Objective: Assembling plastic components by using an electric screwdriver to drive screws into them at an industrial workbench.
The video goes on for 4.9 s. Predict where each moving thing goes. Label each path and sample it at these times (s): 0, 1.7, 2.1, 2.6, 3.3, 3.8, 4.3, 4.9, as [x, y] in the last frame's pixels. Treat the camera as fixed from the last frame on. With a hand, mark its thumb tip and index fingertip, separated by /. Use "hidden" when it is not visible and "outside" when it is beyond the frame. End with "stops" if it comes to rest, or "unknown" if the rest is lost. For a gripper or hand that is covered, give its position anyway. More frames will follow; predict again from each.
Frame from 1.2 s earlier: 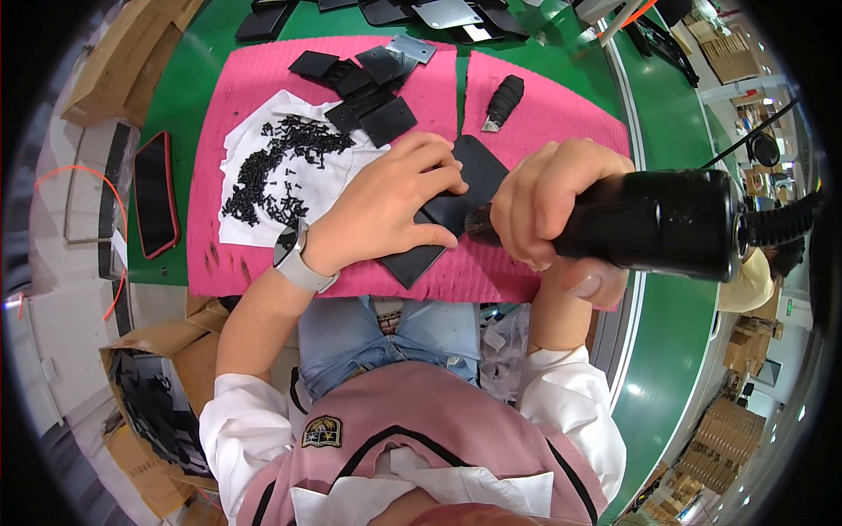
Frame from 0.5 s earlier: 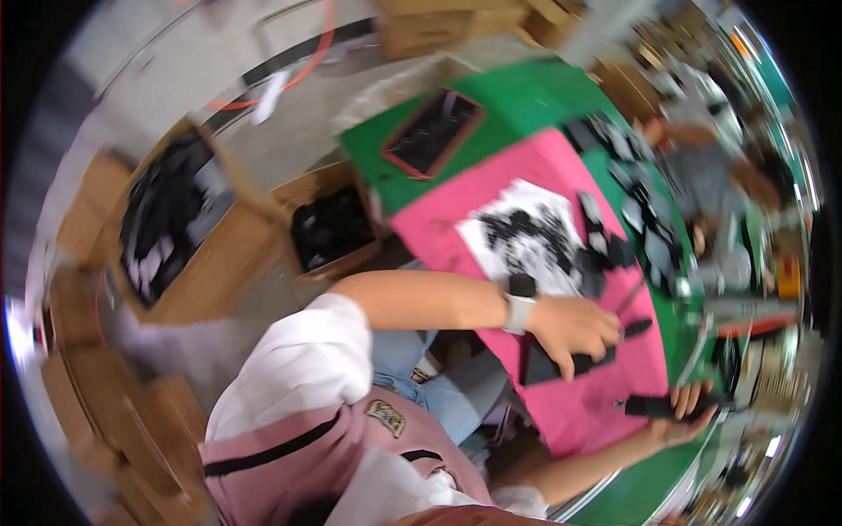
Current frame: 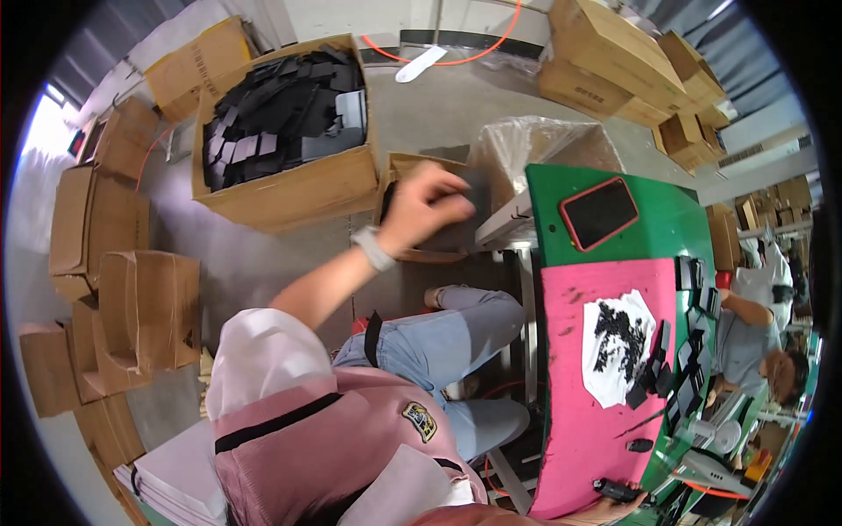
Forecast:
black electric screwdriver: [618, 492] [633, 489] [633, 489] [633, 489] [633, 489] [633, 489] [623, 482] [658, 480]
black hinged plastic stand: hidden [693, 390] [682, 358] [677, 355] [653, 406] [600, 438] stops
small black cover plate: hidden hidden hidden [661, 377] [659, 417] [609, 443] stops
left hand: [472, 211]/[465, 191] [676, 357]/[678, 359] [690, 354]/[681, 357] [687, 341]/[682, 346] [666, 396]/[655, 397] [631, 338]/[637, 330] [638, 332]/[639, 326] [639, 331]/[641, 329]
right hand: [655, 471]/[648, 463] [678, 387]/[700, 373] [664, 390]/[687, 373] [651, 369]/[660, 374] [640, 415]/[658, 413] [588, 445]/[603, 444] [626, 486]/[622, 502] [670, 476]/[679, 468]

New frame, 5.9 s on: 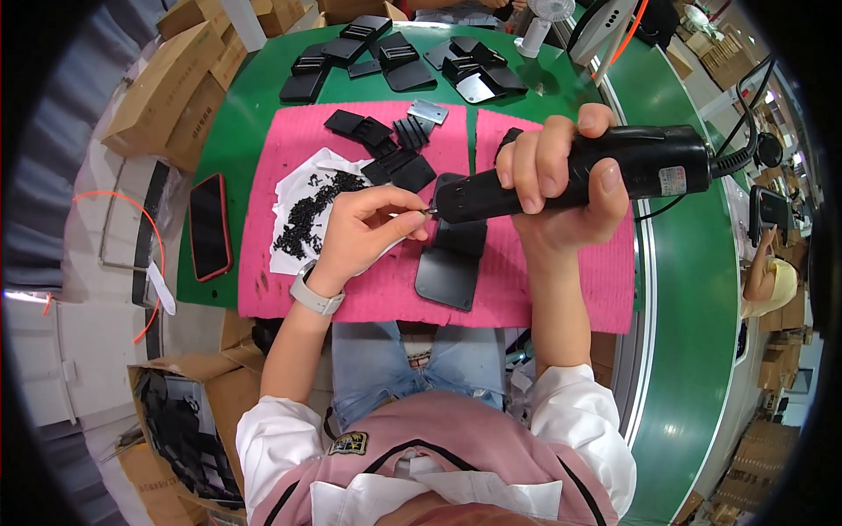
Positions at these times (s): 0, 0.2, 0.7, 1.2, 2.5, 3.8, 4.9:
black electric screwdriver: [576, 171] [571, 174] [562, 160] [520, 147] [575, 179] [589, 178] [595, 189]
left hand: [417, 215]/[424, 212] [419, 222]/[423, 216] [418, 224]/[414, 224] [433, 237]/[426, 236] [414, 213]/[420, 204] [452, 254]/[451, 214] [454, 252]/[452, 208]
right hand: [614, 170]/[587, 117] [616, 172]/[583, 123] [561, 161]/[538, 119] [456, 172]/[463, 140] [630, 176]/[593, 137] [564, 176]/[545, 151] [610, 154]/[592, 117]

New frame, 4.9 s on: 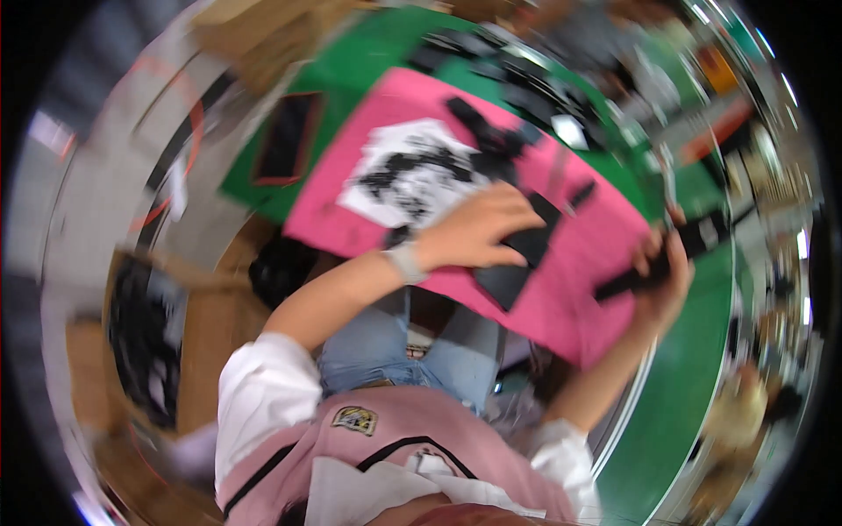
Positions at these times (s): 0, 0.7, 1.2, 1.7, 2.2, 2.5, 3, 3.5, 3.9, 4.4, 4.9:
black electric screwdriver: [662, 256] [652, 273] [652, 268] [645, 265] [651, 262] stops
black hinged plastic stand: [516, 250] [152, 273] hidden hidden hidden hidden hidden hidden hidden hidden hidden
black hinged plastic stand: hidden hidden hidden hidden [537, 99] [544, 98] [506, 129] [506, 125] [515, 139] [525, 152] [529, 211]
small black cover plate: hidden hidden hidden hidden hidden hidden hidden [565, 135] [565, 136] [544, 154] [537, 211]
left hand: [523, 262]/[536, 225] [149, 275]/[153, 284] [163, 309]/[160, 306] [177, 200]/[175, 194] [487, 101]/[491, 96] [488, 125]/[494, 120] [509, 111]/[494, 103] [512, 102]/[501, 106] [516, 125]/[519, 118] [525, 143]/[528, 127] [536, 187]/[530, 189]
right hand: [676, 238]/[671, 205] [666, 238]/[656, 247] [661, 232]/[660, 244] [649, 238]/[662, 244] [543, 128]/[557, 93] [553, 122]/[551, 89] [555, 142]/[551, 120] [575, 145]/[570, 129] [584, 148]/[587, 128] [556, 166]/[557, 153] [554, 217]/[549, 205]

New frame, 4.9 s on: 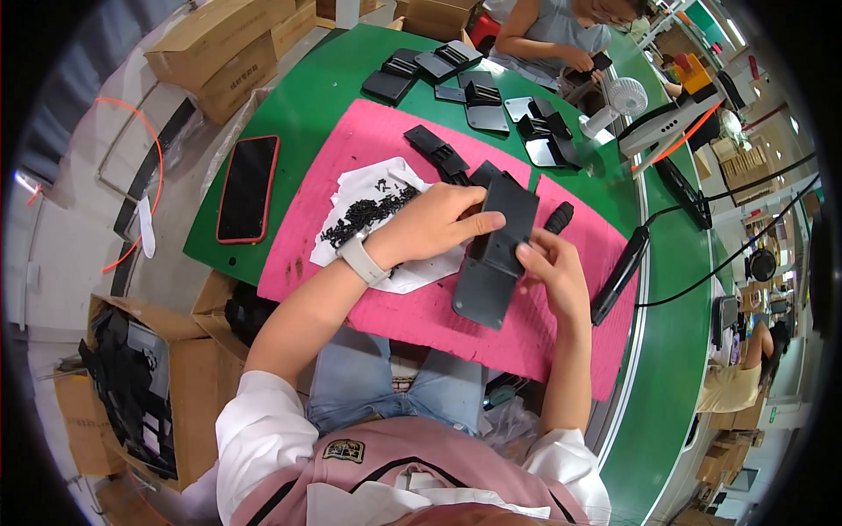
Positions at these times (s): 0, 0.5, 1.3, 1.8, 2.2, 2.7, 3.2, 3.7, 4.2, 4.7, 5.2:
black electric screwdriver: [620, 275] [620, 275] [615, 270] [677, 294] [667, 288] [648, 267] [632, 255] [637, 268] [642, 274] [643, 273] [663, 265]
black hinged plastic stand: [495, 251] [495, 272] stops
small black cover plate: [503, 252] [502, 268] [508, 272] stops
left hand: [500, 223]/[493, 222] [395, 212]/[390, 197] [417, 196]/[415, 188] [514, 257]/[513, 257] [506, 272]/[510, 266] [500, 273]/[498, 266] [498, 269]/[496, 264] [495, 242]/[497, 250] [496, 248]/[495, 248] [497, 238]/[498, 248] [485, 262]/[476, 260]
right hand: [520, 249]/[514, 233] [519, 274]/[532, 279] [614, 245]/[628, 250] [731, 327]/[734, 252] [699, 314]/[686, 263] [674, 244]/[656, 229] [664, 221]/[641, 208] [678, 254]/[663, 232] [678, 271]/[666, 237] [672, 263]/[660, 232] [625, 244]/[621, 223]

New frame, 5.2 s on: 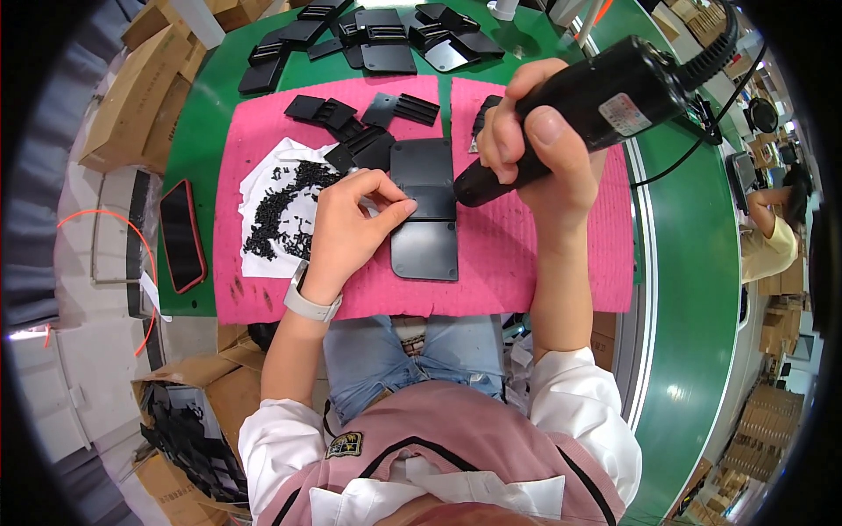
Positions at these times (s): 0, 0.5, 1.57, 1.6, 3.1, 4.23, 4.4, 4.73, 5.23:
black electric screwdriver: [572, 121] [536, 112] [555, 138] [555, 137] [459, 105] [581, 148] stops
black hinged plastic stand: [424, 209] [424, 209] [424, 209] [424, 209] [424, 209] [411, 251] [331, 279] [231, 343] [240, 483]
left hand: [409, 203]/[397, 204] [412, 211]/[399, 210] [418, 209]/[417, 208] [418, 210]/[417, 207] [407, 204]/[397, 199] [361, 278]/[346, 274] [248, 294]/[207, 257] [191, 372]/[215, 351] [233, 490]/[242, 485]
right hand: [525, 115]/[514, 88] [461, 132]/[468, 116] [633, 103]/[587, 72] [631, 103]/[583, 72] [374, 150]/[391, 126] [416, 281]/[383, 230] [341, 305]/[333, 265] [215, 346]/[260, 334] [293, 371]/[284, 367]

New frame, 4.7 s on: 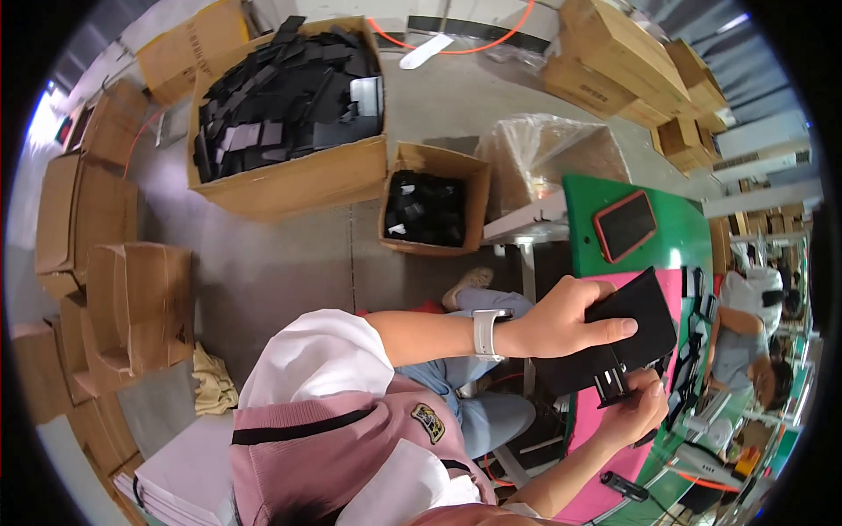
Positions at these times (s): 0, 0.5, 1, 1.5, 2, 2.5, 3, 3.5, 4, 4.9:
black hinged plastic stand: [608, 337] [236, 148] hidden hidden hidden hidden hidden hidden hidden hidden
black hinged plastic stand: hidden hidden hidden hidden [696, 362] [708, 392] [674, 375] [659, 396] [653, 407] [620, 424]
small black cover plate: [657, 400] [657, 400] [657, 400] [657, 400] [657, 400] [657, 400] [657, 400] [652, 428] [663, 420] [625, 427]
left hand: [629, 326]/[608, 321] [229, 140]/[233, 150] [249, 173]/[241, 170] [254, 158]/[237, 160] [322, 128]/[318, 137] [653, 336]/[657, 327] [682, 380]/[685, 376] [674, 396]/[671, 394] [671, 404]/[667, 404] [634, 350]/[645, 338]
right hand: [662, 389]/[628, 384] [508, 332]/[511, 322] [487, 344]/[492, 335] [504, 393]/[510, 387] [681, 369]/[697, 368] [692, 408]/[710, 405] [658, 423]/[678, 417] [650, 426]/[664, 419] [652, 431]/[662, 438] [620, 438]/[631, 437]

